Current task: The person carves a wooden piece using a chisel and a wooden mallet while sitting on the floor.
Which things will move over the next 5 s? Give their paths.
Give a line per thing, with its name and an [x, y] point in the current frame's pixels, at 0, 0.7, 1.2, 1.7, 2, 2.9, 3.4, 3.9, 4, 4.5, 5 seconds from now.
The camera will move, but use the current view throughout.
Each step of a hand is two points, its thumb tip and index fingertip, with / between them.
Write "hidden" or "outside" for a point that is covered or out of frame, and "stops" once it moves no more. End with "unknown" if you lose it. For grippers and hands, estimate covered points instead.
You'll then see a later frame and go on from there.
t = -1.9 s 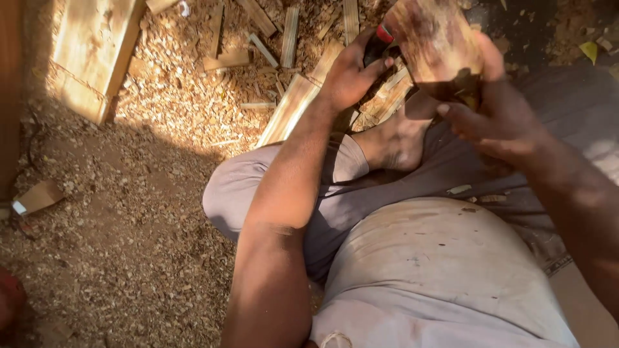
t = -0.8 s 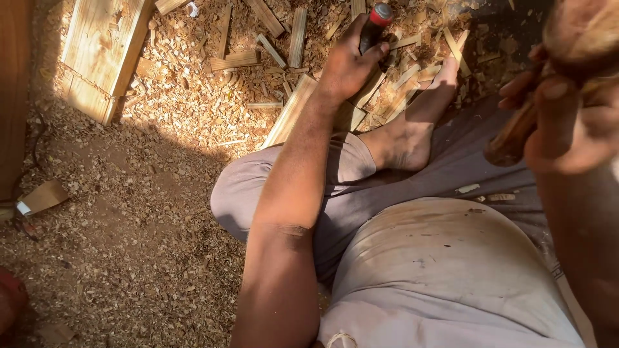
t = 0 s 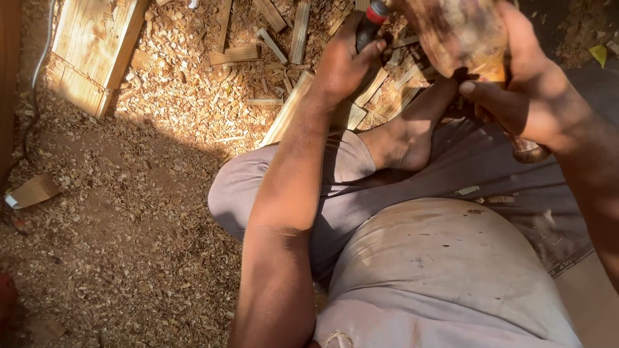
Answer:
wooden mallet: [469, 43] [432, 42] [529, 52] [422, 40] [458, 35] [459, 109] [506, 95] [375, 76] [399, 51] [379, 96] [542, 69]
chisel with red and black handle: [368, 29] [354, 21] [332, 18] [347, 25] [348, 23] [296, 48] [309, 54] [293, 63] [305, 60] [284, 55] [337, 67]
left hand: [379, 44]/[368, 12] [372, 37]/[360, 5] [355, 17]/[348, 1] [364, 35]/[358, 9] [367, 28]/[358, 18] [331, 39]/[307, 47] [338, 60]/[324, 43] [318, 58]/[309, 35] [329, 62]/[321, 40] [311, 40]/[303, 24] [357, 76]/[356, 54]
right hand: [464, 89]/[478, 4] [461, 70]/[478, 11] [509, 91]/[512, 56] [434, 87]/[450, 13] [428, 70]/[458, 6] [462, 171]/[497, 78] [443, 160]/[483, 114] [398, 153]/[426, 46] [411, 154]/[459, 27] [400, 150]/[410, 61] [430, 154]/[469, 75]

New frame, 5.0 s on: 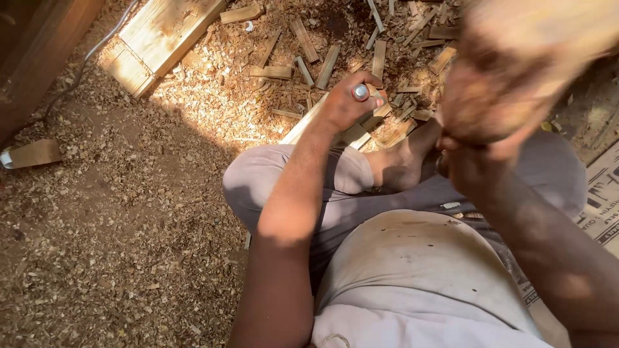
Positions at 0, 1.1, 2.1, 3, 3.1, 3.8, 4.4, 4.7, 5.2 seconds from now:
wooden mallet: [517, 77] [411, 119] [482, 140] [521, 135] [524, 131] [440, 52] [456, 89] [520, 107] [486, 93]
chisel with red and black handle: [361, 94] [355, 93] [335, 85] [373, 64] [378, 58] [382, 49] [438, 113] [496, 132] [470, 119]
wooden board with cut tenon ends: [324, 128] [324, 128] [324, 128] [324, 128] [324, 128] [324, 128] [324, 128] [327, 102] [297, 92]
left hand: [375, 104]/[377, 87] [375, 92]/[373, 80] [351, 74]/[343, 61] [388, 75]/[379, 52] [391, 71]/[383, 46] [392, 66]/[387, 44] [393, 54]/[377, 39] [374, 96]/[367, 55] [332, 67]/[285, 11]
right hand: [442, 134]/[472, 83] [426, 162]/[441, 101] [492, 183]/[506, 144] [517, 170]/[528, 158] [521, 166]/[531, 150] [439, 89]/[434, 93] [458, 128]/[453, 129] [512, 142]/[515, 137] [492, 123]/[484, 123]

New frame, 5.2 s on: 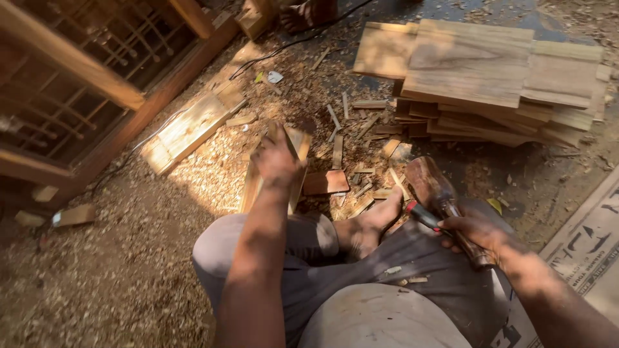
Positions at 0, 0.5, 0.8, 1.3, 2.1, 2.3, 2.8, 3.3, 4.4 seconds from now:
wooden mallet: [437, 196] [430, 202] [434, 199] [434, 197] [446, 216] [449, 202] [457, 193] [463, 186] [470, 187]
chisel with red and black handle: [426, 217] [419, 220] [423, 218] [425, 215] [446, 237] [439, 221] [443, 210] [446, 203] [452, 204]
wooden board with cut tenon ends: [274, 174] [264, 173] [264, 184] [261, 201] [286, 224] [273, 198] [302, 184] stops
left hand: [307, 159]/[275, 119] [249, 177]/[208, 130] [231, 185]/[208, 149] [218, 250]/[210, 243] [251, 260]/[250, 253] [258, 256]/[258, 253] [255, 243]/[258, 245] [253, 235]/[256, 242] [243, 223]/[255, 219]
right hand: [443, 222]/[439, 222] [436, 223]/[434, 227] [439, 221]/[436, 227] [437, 216]/[435, 224] [397, 212]/[395, 215] [447, 223]/[441, 225] [460, 218]/[454, 223] [464, 209]/[462, 209] [465, 211]/[464, 213]

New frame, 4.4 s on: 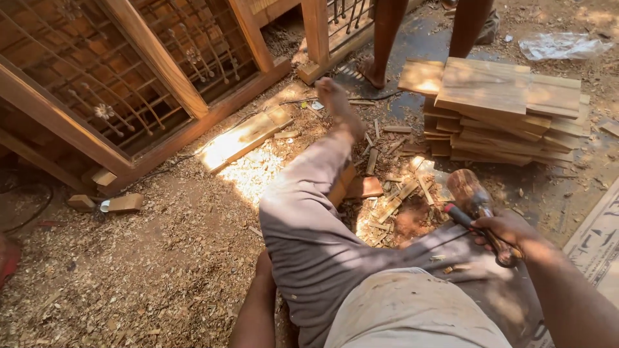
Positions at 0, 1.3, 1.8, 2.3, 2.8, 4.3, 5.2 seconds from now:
wooden mallet: [474, 201] [457, 204] [467, 213] [467, 222] [473, 224] [461, 179] [491, 187]
chisel with red and black handle: [461, 217] [450, 224] [458, 231] [455, 239] [460, 245] [393, 181] [366, 166]
wooden board with cut tenon ends: [341, 184] [353, 172] [380, 178] [381, 183] [362, 175] hidden [375, 136]
left hand: [275, 245]/[285, 243] [353, 181]/[345, 180] [368, 193]/[367, 188] [381, 199]/[374, 198] [395, 193]/[388, 190] [406, 191]/[399, 184] [384, 171]/[379, 164]
right hand: [473, 221]/[472, 226] [466, 227]/[464, 228] [475, 234]/[472, 236] [474, 240]/[472, 238] [473, 251]/[474, 251] [452, 224]/[472, 193] [473, 224]/[488, 206]

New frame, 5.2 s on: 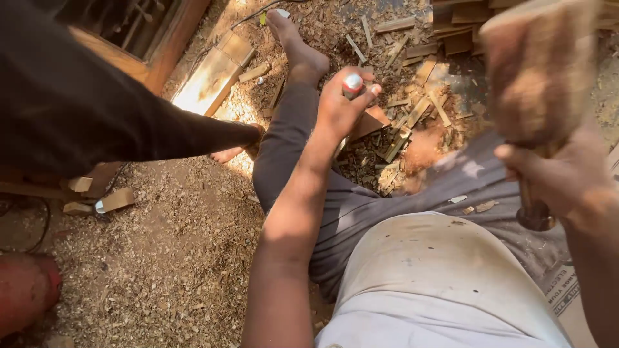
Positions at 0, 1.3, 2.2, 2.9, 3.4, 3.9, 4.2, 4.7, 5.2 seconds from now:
wooden mallet: [537, 92] [491, 142] [559, 65] [367, 107] [434, 43] [517, 141] [513, 142] [521, 149] [524, 143]
chisel with red and black handle: [352, 87] [336, 105] [340, 109] [345, 114] [348, 117] [283, 108] [331, 116] [334, 132] [324, 72]
wooden board with cut tenon ends: [341, 145] [341, 145] [341, 145] [341, 145] [341, 145] [341, 145] [336, 150] [341, 152] [344, 131]
left hand: [377, 89]/[368, 80] [363, 104]/[348, 108] [369, 108]/[350, 114] [357, 118]/[352, 110] [371, 118]/[362, 112] [284, 79]/[288, 96] [353, 112]/[351, 94] [351, 145]/[358, 123] [349, 72]/[336, 53]
right hand: [506, 153]/[530, 120] [487, 175]/[504, 162] [482, 101]/[497, 62] [405, 140]/[403, 98] [426, 125]/[427, 103] [503, 178]/[520, 173] [504, 180]/[515, 184] [510, 186]/[518, 192] [512, 178]/[519, 185]

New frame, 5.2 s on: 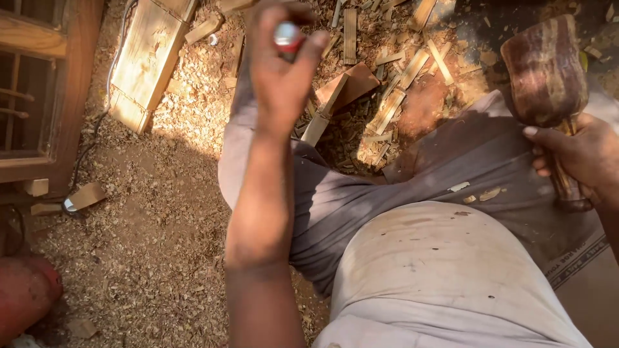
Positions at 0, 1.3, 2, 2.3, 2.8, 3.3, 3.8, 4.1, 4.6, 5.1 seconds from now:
wooden mallet: [548, 87] [544, 52] [407, 61] [479, 104] [580, 80] [343, 100] [414, 63] [343, 128] [511, 100] [508, 94]
chisel with red and black handle: [287, 41] [363, 45] [351, 68] [271, 109] [314, 122] [295, 122] [278, 122] [280, 125] [285, 131] [315, 75]
left hand: [319, 37]/[299, 11] [392, 55]/[370, 25] [380, 73]/[366, 63] [310, 98]/[293, 101] [347, 116]/[339, 115] [336, 110]/[336, 100] [304, 105]/[298, 91] [317, 111]/[307, 94] [312, 117]/[299, 106] [338, 77]/[325, 59]
right hand: [528, 132]/[537, 138] [440, 101]/[449, 96] [432, 112]/[452, 60] [466, 159]/[489, 115] [476, 147]/[499, 119] [389, 156]/[401, 110] [413, 169]/[428, 98] [387, 163]/[386, 133] [504, 152]/[537, 130] [504, 141]/[514, 132]

